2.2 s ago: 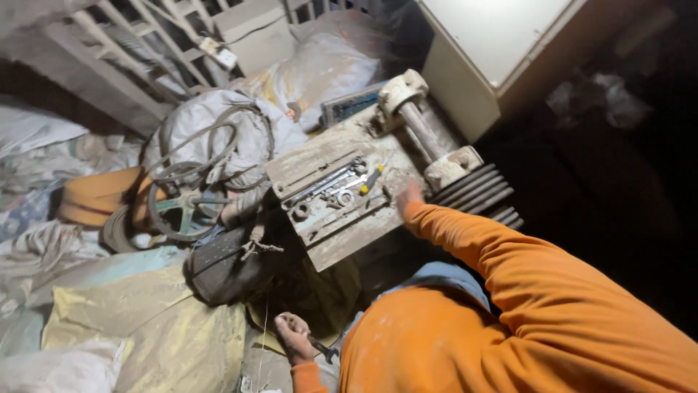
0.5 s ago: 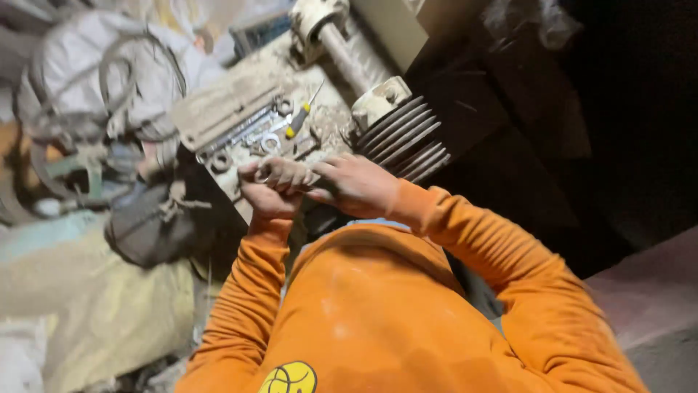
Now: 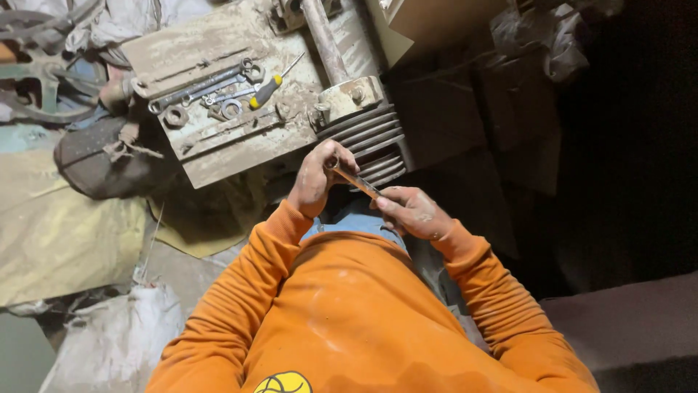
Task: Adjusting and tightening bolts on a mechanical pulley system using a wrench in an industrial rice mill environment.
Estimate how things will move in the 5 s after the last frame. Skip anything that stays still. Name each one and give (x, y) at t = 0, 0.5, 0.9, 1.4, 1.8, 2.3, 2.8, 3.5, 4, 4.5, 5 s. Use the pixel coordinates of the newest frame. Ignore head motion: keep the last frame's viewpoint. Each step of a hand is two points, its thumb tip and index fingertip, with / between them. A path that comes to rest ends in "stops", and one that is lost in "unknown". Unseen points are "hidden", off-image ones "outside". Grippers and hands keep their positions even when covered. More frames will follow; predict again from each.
steel ring wrench: (362, 184) (358, 188) (358, 171) (382, 132) (362, 124) (352, 136) (385, 112) (371, 99) (367, 90) (373, 95) (369, 131)
bearing housing bolt: (358, 95) (358, 95) (358, 95) (358, 95) (316, 83) (302, 75) (320, 88) (309, 91) (314, 87) (327, 97) (330, 97)
left hand: (326, 144)/(341, 163) (307, 148)/(327, 163) (320, 150)/(330, 152) (331, 131)/(328, 122) (341, 119)/(339, 99) stops
right hand: (376, 204)/(373, 214) (381, 186)/(371, 206) (379, 183)/(376, 187) (396, 148)/(398, 152) (373, 138)/(378, 140) (358, 154)/(355, 146) (403, 112)/(411, 103) (398, 86)/(401, 80) (385, 72)/(388, 56) (393, 78)/(395, 66) (374, 137)/(385, 133)

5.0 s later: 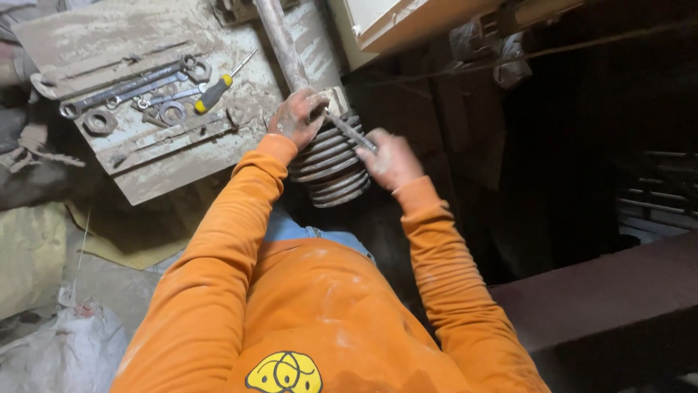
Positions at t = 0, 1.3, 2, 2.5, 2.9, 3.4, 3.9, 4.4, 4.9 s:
steel ring wrench: (354, 134) (336, 145) (398, 140) (401, 205) (412, 203) (398, 192) (395, 183) (403, 192) (405, 190)
bearing housing bolt: (325, 111) (320, 104) hidden hidden hidden hidden hidden hidden (292, 89)
left hand: (324, 117)/(325, 101) (315, 116)/(319, 98) (311, 122)/(317, 102) (324, 98)/(310, 100) (306, 109)/(293, 105) (299, 123)/(308, 90) (326, 86)/(310, 93) (322, 83)/(306, 78) (309, 78)/(294, 88)
right hand: (360, 142)/(370, 136) (345, 167)/(345, 151) (414, 169)/(410, 167) (411, 225)/(410, 217) (417, 224)/(416, 217) (407, 210)/(406, 203) (402, 202)/(399, 196) (410, 210)/(406, 205) (412, 209)/(409, 204)

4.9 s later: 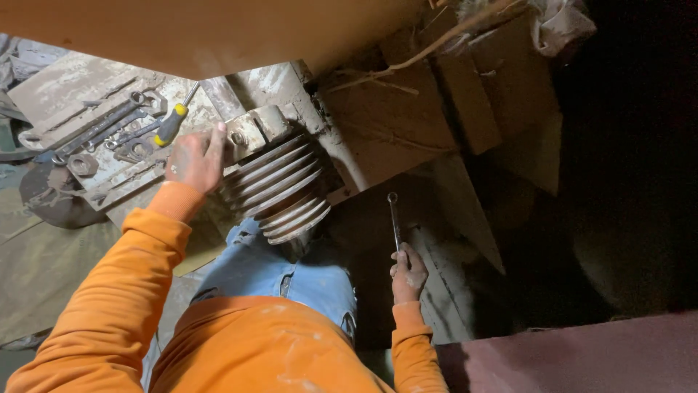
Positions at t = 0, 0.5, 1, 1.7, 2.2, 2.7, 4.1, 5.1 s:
steel ring wrench: (396, 227) (393, 230) (357, 201) (258, 152) (282, 151) (278, 146) (281, 184) (287, 168)
bearing housing bolt: (233, 139) hidden hidden (233, 164) (249, 161) (248, 159) (248, 165) (252, 150)
left hand: (232, 134)/(226, 141) (256, 137)/(231, 139) (245, 137)/(244, 138) (273, 159)/(266, 140) (277, 158)/(271, 143) (278, 157)/(268, 141) (285, 157)/(276, 125) (265, 151)/(260, 134)
right hand: (401, 251)/(401, 244) (397, 254)/(396, 247) (379, 228)/(376, 215) (274, 145)/(272, 144) (296, 143)/(299, 146) (286, 128)/(294, 136) (294, 199)/(309, 198) (302, 186)/(314, 182)

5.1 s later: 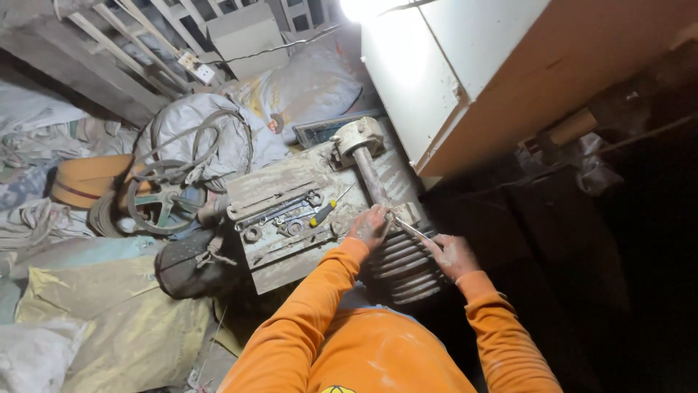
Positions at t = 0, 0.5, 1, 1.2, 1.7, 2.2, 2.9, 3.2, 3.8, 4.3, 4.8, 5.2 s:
steel ring wrench: (413, 230) (404, 219) (411, 228) (413, 240) (415, 237) (414, 230) (402, 209) (396, 208) (406, 227) (411, 240) (410, 240) (401, 225)
left hand: (389, 223)/(386, 212) (388, 227)/(382, 213) (388, 228)/(383, 215) (388, 231)/(383, 218) (390, 233)/(386, 215) (390, 230)/(386, 211) (387, 224)/(375, 214) (380, 227)/(370, 219) (382, 223)/(381, 222) stops
right hand: (425, 242)/(430, 243) (411, 217)/(416, 215) (421, 230)/(425, 231) (425, 251)/(426, 258) (424, 245)/(428, 254) (420, 237)/(427, 244) (404, 177)/(396, 179) (401, 189)/(392, 188) (410, 225)/(418, 224) (420, 248)/(426, 261) (421, 248)/(429, 257) (410, 223)/(416, 220)

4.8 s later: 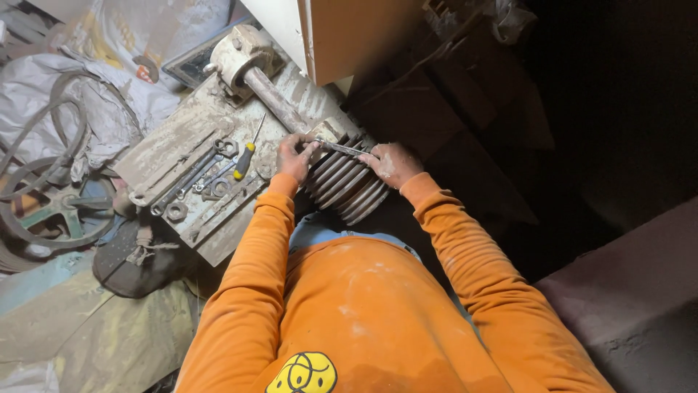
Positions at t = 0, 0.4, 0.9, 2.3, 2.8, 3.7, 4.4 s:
steel ring wrench: (346, 151) (333, 138) (332, 124) (324, 121) (326, 125) (348, 132) (341, 155)
right hand: (359, 156)/(372, 162) (341, 132)/(348, 125) (334, 107)/(334, 103) (331, 107)/(321, 88) (331, 103)/(335, 101) (360, 125)/(363, 127) (351, 162)/(364, 168)

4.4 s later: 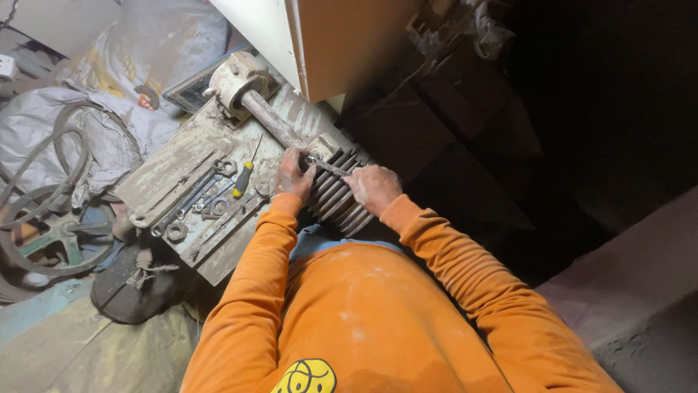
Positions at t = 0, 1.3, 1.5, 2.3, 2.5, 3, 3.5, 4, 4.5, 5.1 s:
steel ring wrench: (335, 170) (337, 131) (348, 157) (335, 162) (327, 140) (323, 129) (336, 148) (338, 168) (340, 164) (324, 138)
right hand: (346, 176)/(358, 182) (352, 110)/(352, 101) (371, 154)/(377, 146) (347, 165)/(350, 161) (337, 122)/(337, 118) (335, 118)/(328, 109) (356, 136)/(356, 144) (351, 177)/(361, 183) (354, 167)/(359, 169) (326, 119)/(330, 110)

